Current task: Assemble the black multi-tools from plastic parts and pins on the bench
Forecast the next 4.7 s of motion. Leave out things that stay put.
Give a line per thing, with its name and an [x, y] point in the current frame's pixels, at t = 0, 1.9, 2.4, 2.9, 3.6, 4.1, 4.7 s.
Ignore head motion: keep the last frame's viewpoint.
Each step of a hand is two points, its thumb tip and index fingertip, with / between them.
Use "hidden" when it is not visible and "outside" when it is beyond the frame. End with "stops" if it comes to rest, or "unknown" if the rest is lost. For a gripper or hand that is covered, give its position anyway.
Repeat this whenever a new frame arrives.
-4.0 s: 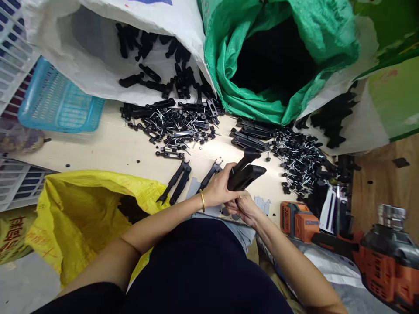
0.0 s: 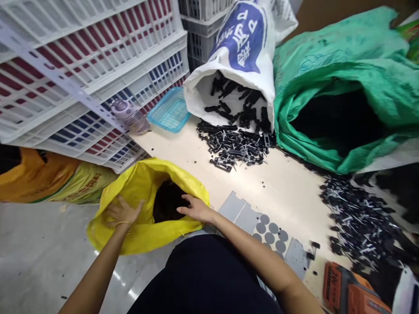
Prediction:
yellow woven sack: [149, 205] hidden [160, 196] stops
black plastic tool housing: hidden hidden [326, 138] [320, 182] [278, 220] [284, 232] [272, 228]
short black plastic link: hidden hidden hidden hidden [244, 168] [269, 179] [265, 217]

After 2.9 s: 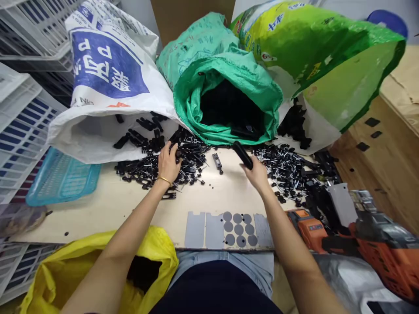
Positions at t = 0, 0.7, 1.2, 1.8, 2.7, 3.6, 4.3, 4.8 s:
black plastic tool housing: [243, 155] [234, 204] [243, 212] [233, 216] stops
short black plastic link: hidden [184, 181] [209, 177] [224, 210] [224, 207] [226, 207] stops
left hand: [182, 159]/[180, 146] [189, 184]/[188, 175] [208, 182]/[209, 178] [226, 213]/[225, 205] [224, 208]/[224, 202] [227, 209]/[226, 203] stops
right hand: [243, 165]/[246, 157] [235, 211]/[240, 209] [241, 219]/[244, 210] [233, 220]/[232, 205] [233, 220]/[231, 205] stops

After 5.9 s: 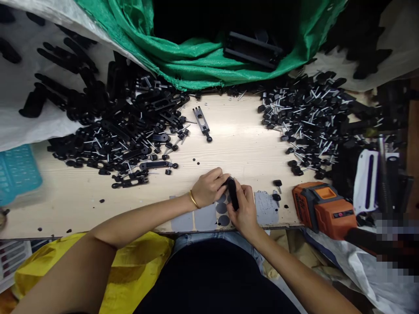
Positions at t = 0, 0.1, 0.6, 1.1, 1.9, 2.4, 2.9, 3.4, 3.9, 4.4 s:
black plastic tool housing: [232, 194] [232, 195] [231, 191] [231, 189] [228, 192] [212, 181] [220, 182] [226, 176] [217, 173] [224, 196]
short black plastic link: [225, 182] hidden hidden hidden hidden [196, 201] [204, 200] [212, 200] [208, 200] [226, 234]
long black forked arm: hidden hidden hidden hidden hidden hidden hidden hidden [259, 168] [270, 214]
left hand: [228, 187]/[234, 179] [226, 184]/[232, 174] [228, 188]/[231, 176] [226, 187]/[233, 179] [214, 192]/[232, 182] [214, 184]/[217, 181] [210, 181]/[222, 175] [218, 178]/[229, 172] [212, 182]/[214, 172] [228, 213]/[227, 201]
right hand: [233, 202]/[233, 177] [233, 201]/[234, 177] [231, 200]/[232, 178] [232, 202]/[230, 180] [327, 215]/[363, 210] [332, 228]/[339, 221] [334, 34]/outside [358, 56]/[365, 36] [264, 179]/[267, 159] [243, 204]/[236, 188]

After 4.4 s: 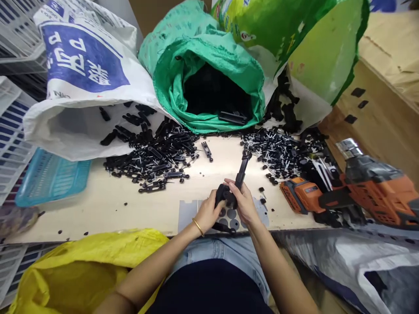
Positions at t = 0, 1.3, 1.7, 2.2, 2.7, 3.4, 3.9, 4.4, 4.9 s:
black plastic tool housing: [221, 196] [222, 220] [216, 207] [216, 197] [215, 196] [218, 193] [214, 191] stops
short black plastic link: [224, 229] hidden [206, 238] [197, 217] [195, 214] [201, 205] [200, 201] stops
long black forked arm: [242, 173] [231, 188] [238, 193] [237, 186] [238, 186] [241, 195] stops
metal pin with black knob: hidden hidden hidden hidden hidden [249, 155] [242, 153] [236, 191] [232, 193]
metal pin with black knob: hidden hidden hidden hidden hidden hidden [187, 154] [191, 181] [193, 182]
left hand: [224, 201]/[223, 195] [219, 229]/[218, 216] [209, 212]/[214, 206] [212, 200]/[218, 190] [217, 200]/[219, 192] [212, 189]/[216, 180] [188, 164]/[191, 163] [194, 179]/[191, 179] [195, 181]/[192, 179]
right hand: [232, 183]/[228, 181] [225, 197]/[223, 208] [244, 193]/[238, 201] [223, 203]/[222, 191] [222, 202]/[220, 191] [250, 156]/[250, 152] [242, 155]/[241, 152] [235, 192]/[237, 190] [230, 195]/[229, 193]

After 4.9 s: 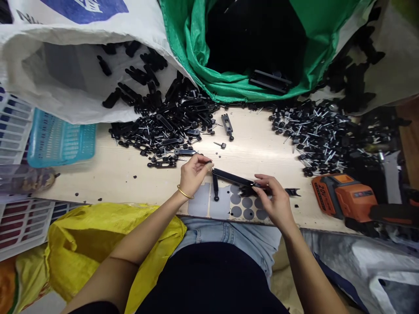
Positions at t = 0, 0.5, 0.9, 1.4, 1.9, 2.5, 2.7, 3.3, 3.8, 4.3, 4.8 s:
black plastic tool housing: [234, 179] [235, 179] [235, 178] [236, 179] [223, 184] [230, 172] [230, 171] [229, 176] [244, 202] [237, 218] [237, 216]
short black plastic link: [215, 187] [216, 186] [215, 184] [216, 185] hidden hidden hidden [213, 187] [240, 237] [247, 249] [244, 255]
long black forked arm: [272, 192] [275, 193] [274, 194] [276, 197] [271, 191] [263, 191] [264, 190] [268, 190] [293, 179] [285, 180] [284, 178]
left hand: [213, 164]/[209, 161] [215, 172]/[213, 168] [217, 170]/[218, 168] [215, 171]/[218, 169] [221, 193]/[206, 170] [217, 188]/[211, 166] [212, 186]/[207, 165] [212, 170]/[211, 162] [249, 211]/[251, 197] [259, 216]/[253, 215] [248, 194]/[253, 210]
right hand: [254, 187]/[253, 184] [254, 188]/[251, 182] [248, 198]/[255, 183] [253, 194]/[251, 180] [228, 191]/[217, 176] [227, 180]/[214, 165] [228, 179]/[214, 165] [233, 191]/[221, 177] [277, 184]/[263, 189] [271, 184]/[257, 194] [267, 187]/[255, 197]

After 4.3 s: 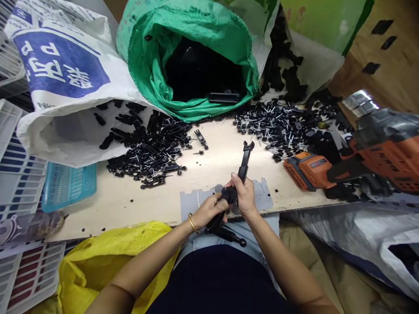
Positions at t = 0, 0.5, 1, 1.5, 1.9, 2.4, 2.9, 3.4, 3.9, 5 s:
black plastic tool housing: [221, 212] [220, 209] [220, 205] [215, 187] [217, 222] [203, 212] [218, 174] [219, 147] [214, 151] [214, 151]
long black forked arm: [244, 166] [242, 165] [243, 165] [241, 168] [240, 219] [223, 207] [233, 163] [223, 141] [217, 143] [217, 143]
black plastic tool housing: [224, 98] [224, 98] [224, 98] [224, 98] [224, 98] [224, 98] [224, 98] [228, 92] [235, 173] [239, 168]
short black plastic link: [201, 139] [201, 139] [201, 139] [201, 139] [201, 139] [201, 139] [201, 139] [201, 139] [207, 125] [209, 183]
left hand: [230, 201]/[232, 204] [217, 185]/[230, 200] [221, 189]/[231, 190] [222, 195]/[216, 175] [212, 231]/[219, 204] [206, 216]/[213, 196] [220, 169]/[215, 144] [226, 146]/[229, 132] [197, 121]/[200, 116] [208, 183]/[208, 177]
right hand: [232, 172]/[228, 184] [229, 175]/[226, 187] [232, 172]/[229, 183] [251, 174]/[268, 158] [236, 228]/[245, 217] [217, 215]/[227, 226] [216, 156]/[206, 150] [223, 98]/[230, 89] [239, 176]/[239, 172] [244, 177]/[254, 171]

